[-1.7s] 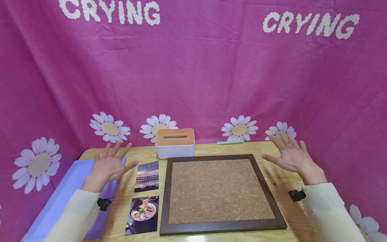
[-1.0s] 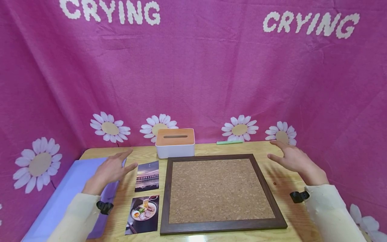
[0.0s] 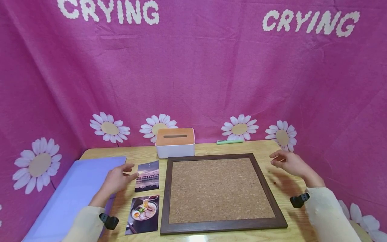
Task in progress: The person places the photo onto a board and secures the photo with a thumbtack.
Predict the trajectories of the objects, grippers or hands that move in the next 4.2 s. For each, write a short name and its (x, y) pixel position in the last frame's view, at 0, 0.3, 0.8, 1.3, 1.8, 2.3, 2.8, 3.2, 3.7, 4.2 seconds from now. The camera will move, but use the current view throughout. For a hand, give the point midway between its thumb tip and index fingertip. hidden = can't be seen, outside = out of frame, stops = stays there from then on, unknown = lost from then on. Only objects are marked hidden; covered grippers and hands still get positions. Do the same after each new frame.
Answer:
sunset bridge photo: (148, 176) (148, 176) (148, 176) (148, 176) (146, 176) (144, 175) (142, 174) (141, 171) (146, 171) (162, 175)
green thumbtack: (269, 170) (269, 170) (269, 170) (269, 170) (269, 170) (270, 170) (271, 166) (266, 162) (258, 160) (245, 160)
left hand: (142, 167) (143, 172) (142, 176) (143, 177) (143, 177) (141, 177) (139, 173) (138, 171) (143, 171) (157, 175)
right hand: (269, 158) (269, 164) (271, 168) (268, 170) (269, 170) (270, 169) (270, 165) (267, 160) (259, 159) (245, 160)

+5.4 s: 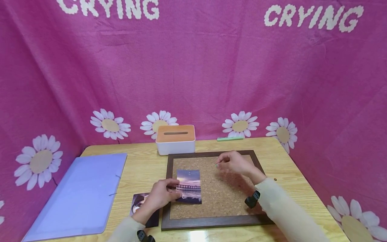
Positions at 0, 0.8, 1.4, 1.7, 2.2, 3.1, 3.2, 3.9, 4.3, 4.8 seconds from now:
green thumbtack: (216, 163) (200, 169) (193, 170) stops
left hand: (185, 186) (185, 188) (185, 187) (185, 188) (185, 188) (185, 186) (184, 185) (173, 182) (164, 184) (151, 188)
right hand: (218, 163) (202, 169) (195, 169) (194, 170) (194, 169) (197, 167) (199, 166) (219, 163) (232, 162) (245, 163)

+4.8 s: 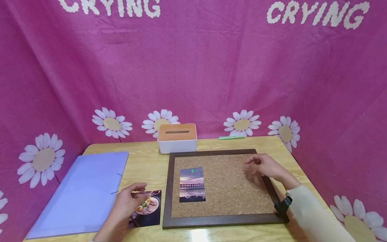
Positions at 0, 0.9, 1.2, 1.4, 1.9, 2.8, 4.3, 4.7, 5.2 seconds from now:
ramen bowl photo: (147, 208) (147, 208) (147, 208) (146, 208) (147, 208) (144, 200) (166, 178) (185, 177) (205, 177)
red thumbtack: (277, 178) (277, 178) (277, 178) (277, 178) (277, 178) (276, 178) (273, 167) (266, 164) (256, 161)
left hand: (152, 187) (140, 199) (141, 199) (142, 200) (142, 198) (139, 191) (159, 171) (177, 170) (196, 170)
right hand: (246, 163) (266, 166) (268, 167) (270, 167) (273, 169) (276, 177) (273, 165) (266, 162) (257, 161)

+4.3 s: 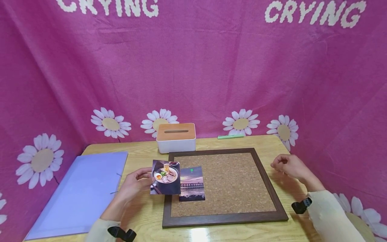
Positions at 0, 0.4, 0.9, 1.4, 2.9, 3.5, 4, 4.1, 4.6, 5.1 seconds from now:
ramen bowl photo: (166, 177) (184, 176) (204, 176) (217, 177) (230, 183) stops
red thumbtack: (272, 165) (265, 162) (255, 160) (251, 158) (234, 169) (231, 169) stops
left hand: (159, 171) (177, 169) (196, 169) (208, 169) (220, 175) (220, 178) stops
right hand: (272, 163) (265, 161) (256, 160) (251, 158) (236, 167) (232, 167) stops

